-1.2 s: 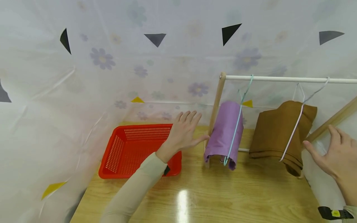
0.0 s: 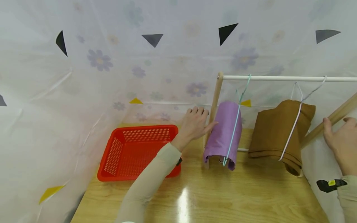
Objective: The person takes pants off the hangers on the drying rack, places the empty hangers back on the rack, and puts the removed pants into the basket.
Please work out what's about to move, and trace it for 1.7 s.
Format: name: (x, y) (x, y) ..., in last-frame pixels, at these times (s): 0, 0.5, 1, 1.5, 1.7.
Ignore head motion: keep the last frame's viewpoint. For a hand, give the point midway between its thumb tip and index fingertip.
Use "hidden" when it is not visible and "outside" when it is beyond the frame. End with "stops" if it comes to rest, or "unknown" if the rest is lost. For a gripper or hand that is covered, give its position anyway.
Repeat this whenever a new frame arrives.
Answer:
right hand: (342, 119) (339, 121) (339, 122) (337, 122) (334, 122)

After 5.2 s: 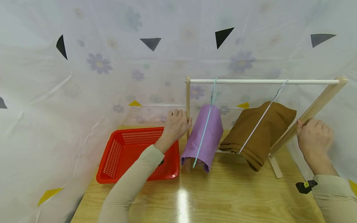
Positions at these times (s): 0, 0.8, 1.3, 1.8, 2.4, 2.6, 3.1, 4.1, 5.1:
right hand: (308, 124) (310, 125) (310, 123) (298, 125) (273, 129) (263, 131) (243, 132) (203, 137) (199, 141)

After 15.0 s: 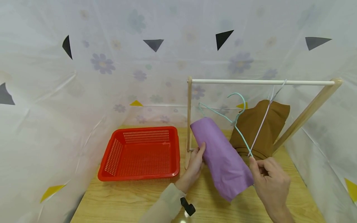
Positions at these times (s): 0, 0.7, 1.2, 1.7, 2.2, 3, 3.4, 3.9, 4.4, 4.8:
teal hanger: (234, 125) (235, 126) (236, 126) (235, 126) (234, 126) (237, 126) (240, 126) (242, 126) (245, 126) (245, 126)
left hand: (208, 143) (212, 143) (211, 140) (212, 139) (215, 137) (218, 135) (217, 135) (217, 136) (213, 135) (209, 138)

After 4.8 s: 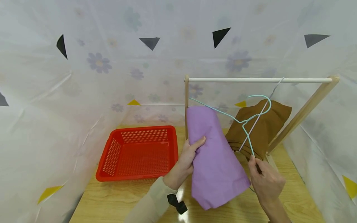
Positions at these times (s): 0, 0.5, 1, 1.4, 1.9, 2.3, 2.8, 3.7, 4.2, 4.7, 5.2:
purple pants: (214, 159) (213, 158) (211, 159) (211, 161) (212, 163) (209, 164) (202, 168) (177, 171) (164, 166) (155, 159) (147, 150)
left hand: (207, 137) (203, 136) (201, 138) (200, 140) (202, 141) (197, 140) (194, 145) (171, 148) (157, 143) (146, 139) (139, 134)

